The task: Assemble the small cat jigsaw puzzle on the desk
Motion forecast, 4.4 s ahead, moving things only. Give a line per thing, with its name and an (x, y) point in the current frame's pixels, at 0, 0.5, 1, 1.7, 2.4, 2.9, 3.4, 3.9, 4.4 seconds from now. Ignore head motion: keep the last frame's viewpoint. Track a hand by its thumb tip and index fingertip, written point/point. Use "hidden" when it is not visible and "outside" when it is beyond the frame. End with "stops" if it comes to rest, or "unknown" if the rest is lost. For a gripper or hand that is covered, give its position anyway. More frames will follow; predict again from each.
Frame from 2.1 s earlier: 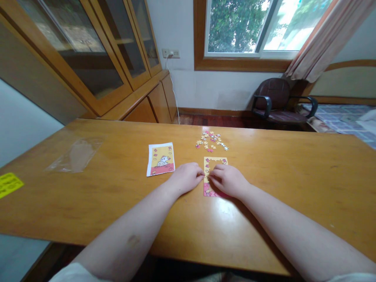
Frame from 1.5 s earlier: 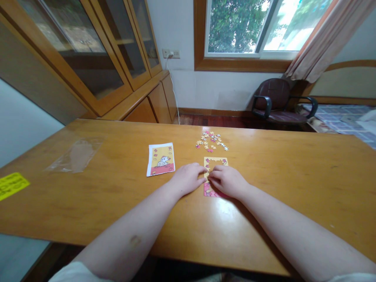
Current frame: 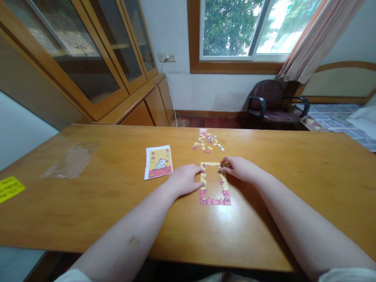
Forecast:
partly assembled yellow and pink puzzle frame: (214, 183) (215, 192) stops
left hand: (204, 184)/(204, 173) (206, 190)/(203, 179) (191, 153)/(192, 153) (202, 156)/(207, 155) (204, 156)/(207, 149) (213, 162)/(214, 151) (201, 153)/(207, 150) (201, 154)/(205, 155) (200, 153)/(205, 153)
right hand: (221, 170)/(223, 166) (221, 166)/(223, 170) (223, 147)/(224, 148) (214, 150)/(211, 146) (212, 149)/(210, 144) (216, 145)/(213, 148) (217, 145)/(214, 146) (212, 149)/(210, 143) (214, 151)/(214, 149)

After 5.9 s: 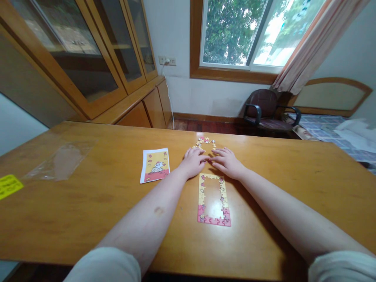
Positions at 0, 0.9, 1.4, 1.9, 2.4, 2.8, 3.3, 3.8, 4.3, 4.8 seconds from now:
left hand: (205, 161)/(210, 159) (199, 155)/(201, 157) (199, 155)/(202, 157) (198, 156)/(202, 157) (198, 155)/(202, 156) (190, 153)/(195, 151) (192, 155)/(194, 148) stops
right hand: (213, 163)/(210, 159) (219, 148)/(217, 145) (221, 155)/(220, 153) (216, 146)/(216, 145) (217, 148)/(216, 150) (208, 145)/(208, 141) (205, 153)/(203, 150) (211, 150)/(210, 151) (209, 143)/(208, 141) (200, 138)/(199, 137)

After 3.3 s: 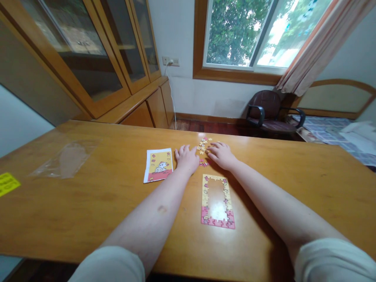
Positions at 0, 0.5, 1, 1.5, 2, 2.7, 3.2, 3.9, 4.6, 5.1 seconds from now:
left hand: (195, 156)/(197, 148) (195, 156)/(196, 149) (194, 156)/(196, 148) (194, 154)/(195, 147) (194, 154)/(195, 148) (194, 154)/(195, 148) (194, 154)/(200, 152) (194, 156)/(196, 149) (195, 156)/(195, 149) (187, 150)/(194, 145)
right hand: (208, 154)/(206, 151) (214, 151)/(213, 152) (212, 143)/(211, 142) (203, 139)/(202, 138) (214, 149)/(212, 145) (222, 157)/(223, 157) (213, 160)/(207, 161) (205, 151)/(203, 145) (210, 148)/(211, 148) (219, 171)/(215, 159)

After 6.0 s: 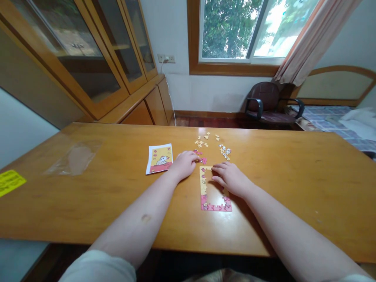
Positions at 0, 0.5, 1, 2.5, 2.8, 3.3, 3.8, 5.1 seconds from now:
pink jigsaw piece: hidden hidden hidden (186, 154) (185, 153) (186, 154) (205, 166) (206, 192)
left hand: (193, 162)/(201, 161) (202, 171)/(202, 169) (197, 161)/(202, 159) (185, 155)/(188, 154) (185, 156)/(187, 155) (184, 157)/(187, 155) (204, 170)/(206, 164) (197, 158)/(196, 160)
right hand: (211, 178)/(210, 171) (212, 167)/(211, 159) (217, 161)/(215, 156) (209, 182)/(203, 177) (206, 189)/(199, 176) (209, 179)/(203, 168) (209, 175)/(208, 169) (209, 196)/(209, 194)

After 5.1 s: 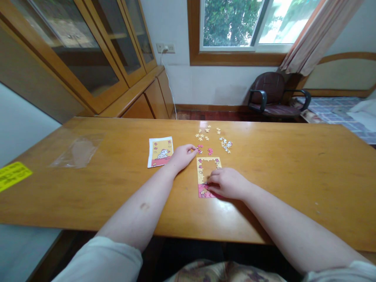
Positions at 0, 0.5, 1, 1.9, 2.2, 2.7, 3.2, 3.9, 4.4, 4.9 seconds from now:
pink and white jigsaw piece: (200, 152) (200, 152) (200, 152) (200, 152) (198, 152) (200, 153) (205, 159) (205, 171) stops
left hand: (197, 151)/(197, 153) (195, 149)/(194, 152) (193, 153)/(194, 145) (196, 153)/(202, 150) (195, 154)/(201, 153) (199, 154)/(199, 153) (202, 160)/(205, 159) (204, 167)/(207, 170) (200, 161)/(201, 160) (199, 159)/(201, 159)
right hand: (209, 188)/(209, 186) (209, 192)/(206, 190) (215, 166)/(217, 170) (211, 167)/(210, 165) (211, 167)/(210, 165) (213, 165)/(212, 163) (213, 165)/(211, 164) (215, 164)/(212, 164) (206, 174)/(207, 172) (206, 173)/(206, 173)

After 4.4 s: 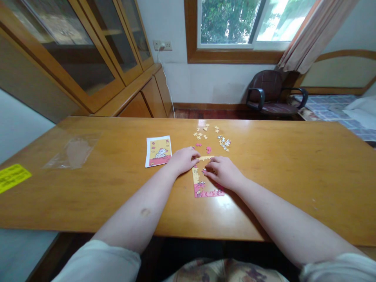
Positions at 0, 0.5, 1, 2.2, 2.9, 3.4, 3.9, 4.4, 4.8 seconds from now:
pink and white jigsaw piece: (204, 171) (204, 171) (209, 181) (211, 183) (211, 183) (211, 183) (211, 183) hidden hidden
pink jigsaw piece: (192, 147) (192, 147) (192, 147) (192, 147) (190, 150) (201, 159) (206, 168) (206, 180) (205, 181)
left hand: (198, 160)/(199, 159) (198, 158)/(199, 157) (197, 158)/(198, 157) (190, 150)/(190, 145) (190, 151)/(191, 152) (202, 159)/(201, 157) (204, 168)/(202, 164) (203, 167)/(204, 166) (202, 177)/(203, 177)
right hand: (205, 173)/(206, 171) (205, 172)/(205, 172) (214, 183)/(213, 184) (217, 183)/(218, 187) (216, 177)/(218, 183) (213, 168)/(211, 164) (210, 170)/(211, 171) (209, 180)/(209, 181) (211, 181)/(210, 183)

